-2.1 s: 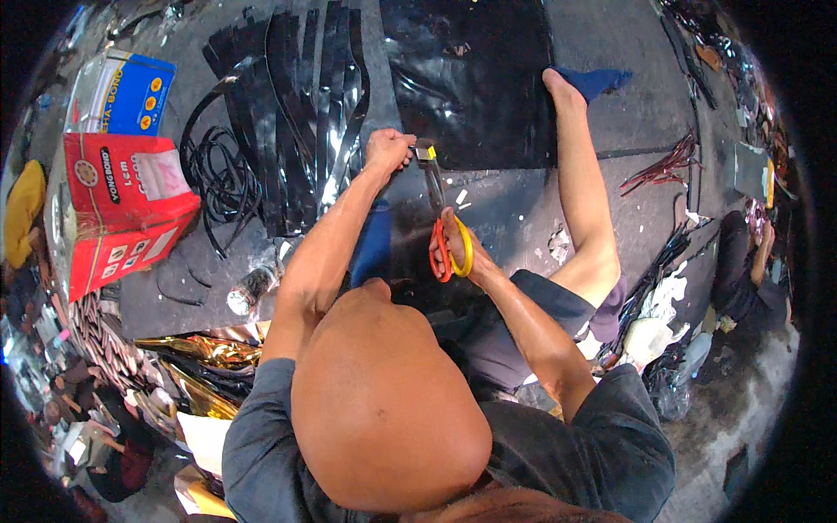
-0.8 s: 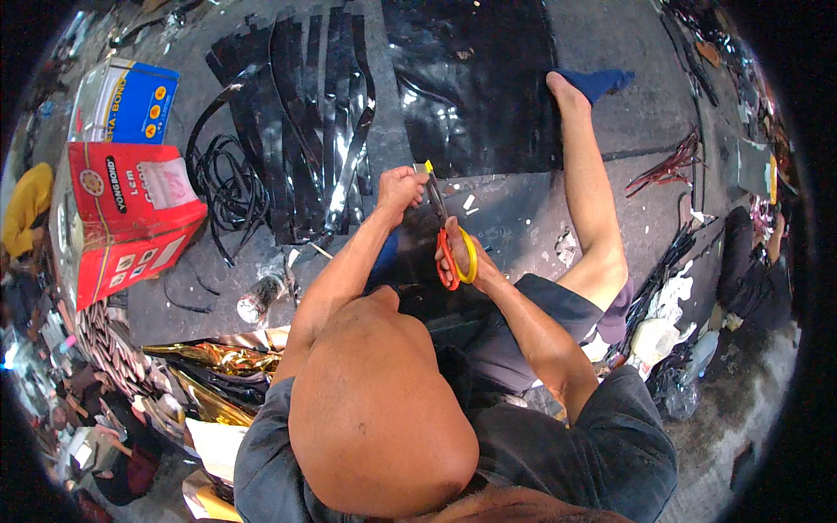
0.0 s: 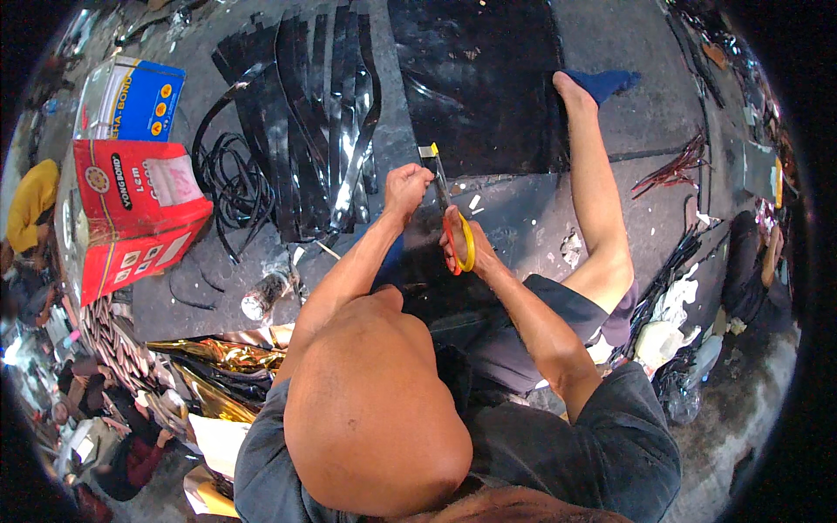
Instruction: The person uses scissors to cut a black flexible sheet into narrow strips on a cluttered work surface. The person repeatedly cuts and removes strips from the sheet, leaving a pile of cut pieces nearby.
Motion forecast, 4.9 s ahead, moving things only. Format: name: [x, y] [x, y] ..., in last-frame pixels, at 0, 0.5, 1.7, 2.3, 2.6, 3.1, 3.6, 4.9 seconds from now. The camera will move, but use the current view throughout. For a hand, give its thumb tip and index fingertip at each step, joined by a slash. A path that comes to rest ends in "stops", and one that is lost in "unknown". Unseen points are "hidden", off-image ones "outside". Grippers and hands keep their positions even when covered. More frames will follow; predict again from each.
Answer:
red and yellow handled scissors: [450, 216] [447, 200] [414, 52] [405, 7] outside [459, 85] [486, 234] [442, 231]
glossy black sheet: [483, 85] [482, 83] [482, 63] [483, 61] [483, 61] [483, 61] [494, 83] [482, 86]
narrow black strip: hidden hidden [410, 97] [400, 78] [377, 83] [371, 97] stops
left hand: [429, 174]/[428, 183] [435, 162]/[432, 172] [429, 169]/[427, 182] [417, 186]/[415, 201] [384, 195]/[374, 209] [416, 167]/[408, 154] [438, 143]/[430, 145] [415, 149]/[413, 153]
right hand: [452, 204]/[447, 245] [445, 191]/[443, 229] [409, 35]/[414, 73] outside/[401, 21] outside/[398, 16] [467, 67]/[452, 109] [500, 220]/[474, 261] [450, 217]/[436, 259]

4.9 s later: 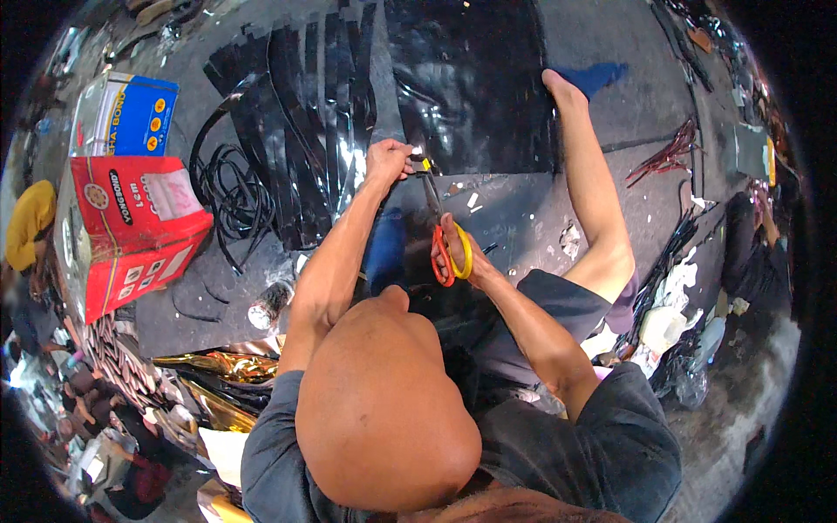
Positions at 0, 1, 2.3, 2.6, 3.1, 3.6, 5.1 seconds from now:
red and yellow handled scissors: [442, 226] [434, 206] [423, 147] [419, 105] [396, 24] [416, 10] [442, 220]
glossy black sheet: [473, 81] [472, 82] [469, 70] [469, 68] [472, 61] [472, 61] [476, 81]
narrow black strip: hidden hidden hidden [405, 92] [397, 88] [377, 97] [370, 96]
left hand: [410, 147]/[409, 152] [420, 165]/[413, 175] [421, 152]/[414, 168] [421, 155]/[413, 170] [417, 170]/[409, 186] [374, 175]/[350, 161] [418, 138]/[413, 146]
right hand: [450, 212]/[438, 254] [431, 199]/[428, 236] [423, 132]/[417, 170] [414, 88]/[417, 125] [395, 3]/[401, 36] outside/[415, 29] [447, 210]/[435, 250]

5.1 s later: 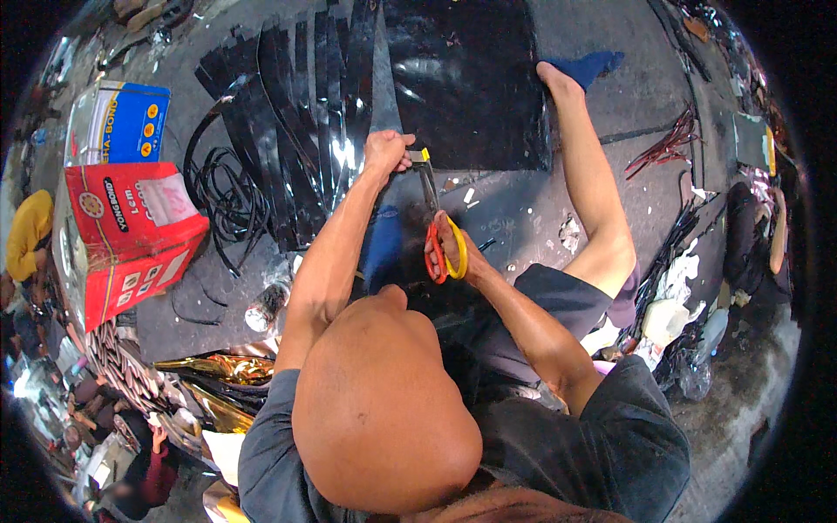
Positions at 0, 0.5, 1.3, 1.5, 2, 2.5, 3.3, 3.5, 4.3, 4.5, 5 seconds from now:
red and yellow handled scissors: [438, 221] [441, 218] [432, 206] [433, 204] [428, 188] [421, 136] [402, 5] outside [460, 74] [482, 169] [448, 234]
narrow black strip: hidden hidden hidden hidden hidden hidden [396, 67] [386, 68] [360, 95] stops
left hand: [412, 138]/[407, 147] [419, 152]/[411, 165] [418, 165]/[410, 175] [421, 156]/[416, 166] [419, 154]/[414, 165] [419, 155]/[417, 168] [413, 169]/[415, 183] [402, 174]/[401, 191] [407, 155]/[395, 143] [420, 144]/[408, 138] [426, 140]/[422, 149]
right hand: [442, 211]/[432, 252] [447, 205]/[436, 248] [436, 197]/[429, 236] [433, 197]/[429, 236] [429, 176]/[426, 217] [421, 121]/[413, 162] outside/[402, 18] outside/[393, 12] [473, 55]/[450, 98] [497, 152]/[470, 196] [455, 224]/[441, 265]

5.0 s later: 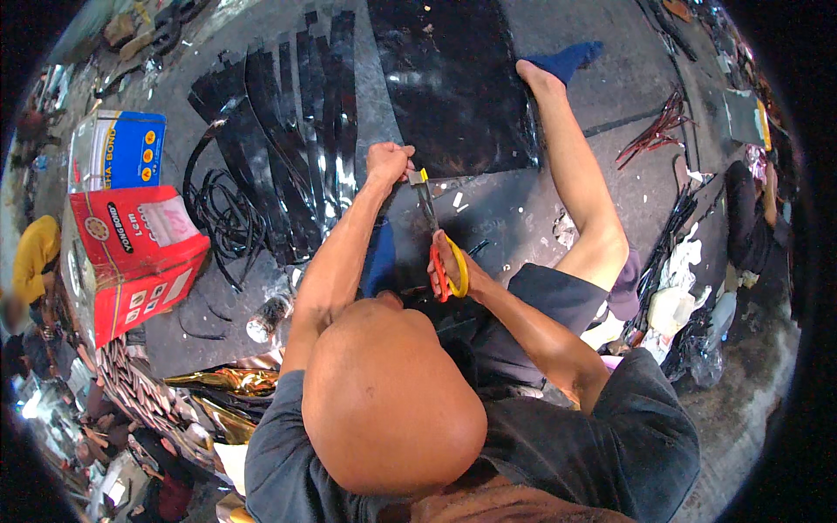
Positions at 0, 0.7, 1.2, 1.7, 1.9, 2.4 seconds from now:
red and yellow handled scissors: [438, 238] [440, 221] [437, 210] [437, 203] [434, 202] [425, 164]
left hand: [412, 148]/[409, 157] [424, 171]/[418, 184] [422, 172]/[414, 185] [422, 166]/[420, 180] stops
right hand: [443, 228]/[434, 270] [440, 213]/[439, 253] [438, 202]/[435, 243] [435, 196]/[433, 236] [430, 194]/[433, 233] [424, 150]/[425, 193]

